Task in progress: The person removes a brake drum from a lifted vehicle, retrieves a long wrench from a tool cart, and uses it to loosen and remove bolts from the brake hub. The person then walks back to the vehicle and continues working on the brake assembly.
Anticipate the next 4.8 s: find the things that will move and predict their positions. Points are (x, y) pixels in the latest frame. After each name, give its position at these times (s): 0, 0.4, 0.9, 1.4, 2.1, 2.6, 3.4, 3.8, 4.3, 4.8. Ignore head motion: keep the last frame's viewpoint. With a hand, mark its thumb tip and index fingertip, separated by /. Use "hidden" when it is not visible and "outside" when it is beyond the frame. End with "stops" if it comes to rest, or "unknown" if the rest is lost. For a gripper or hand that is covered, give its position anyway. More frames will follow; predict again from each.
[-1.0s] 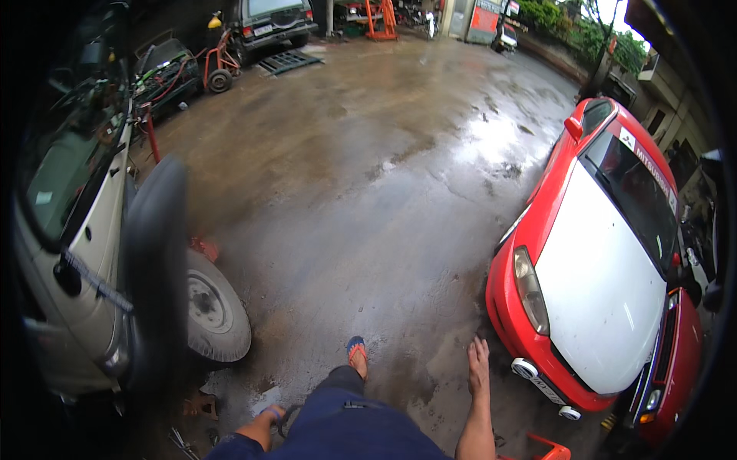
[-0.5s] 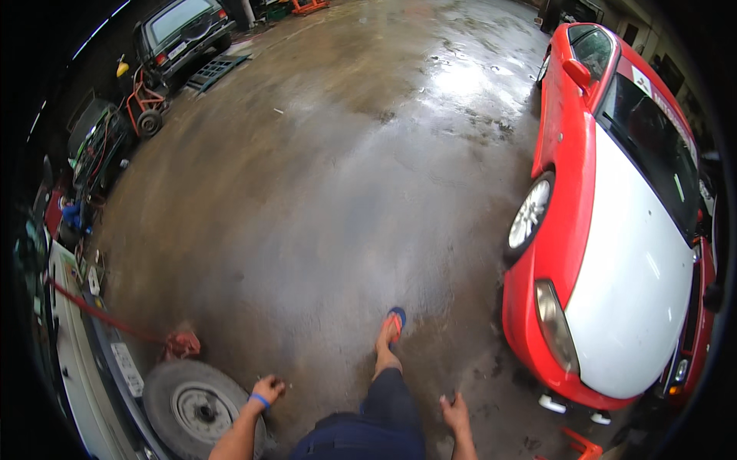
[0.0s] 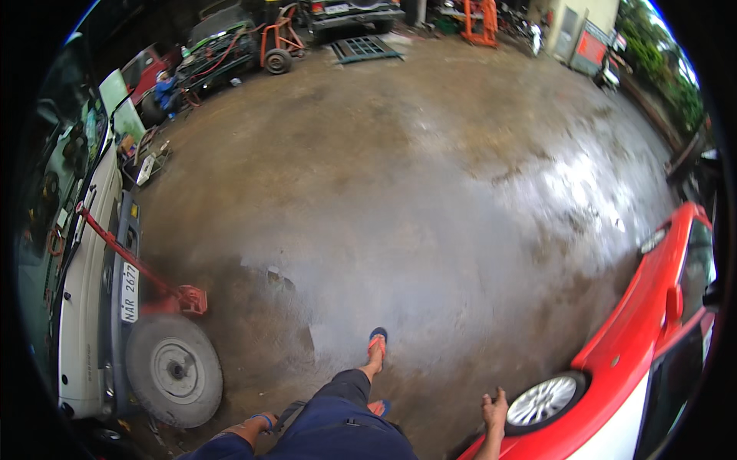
small metal socket: hidden hidden hidden (491, 159) (480, 82) (467, 66) (454, 51) (443, 35) (432, 21) (430, 22)
left hand: (281, 429)/(279, 427) (353, 291)/(351, 293) (385, 247)/(381, 254) (372, 151)/(371, 152) (405, 115)/(405, 120) (399, 56)/(399, 58) (402, 47)/(403, 49) (402, 34)/(400, 36) (402, 33)/(401, 34) (403, 18)/(402, 19)
right hand: (486, 398)/(499, 388) (479, 339)/(482, 343) (515, 210)/(516, 214) (488, 155)/(491, 158) (477, 82)/(480, 84) (467, 94)/(467, 97) (452, 50)/(455, 52) (448, 51)/(450, 51) (431, 20)/(432, 22) (428, 21)/(430, 23)

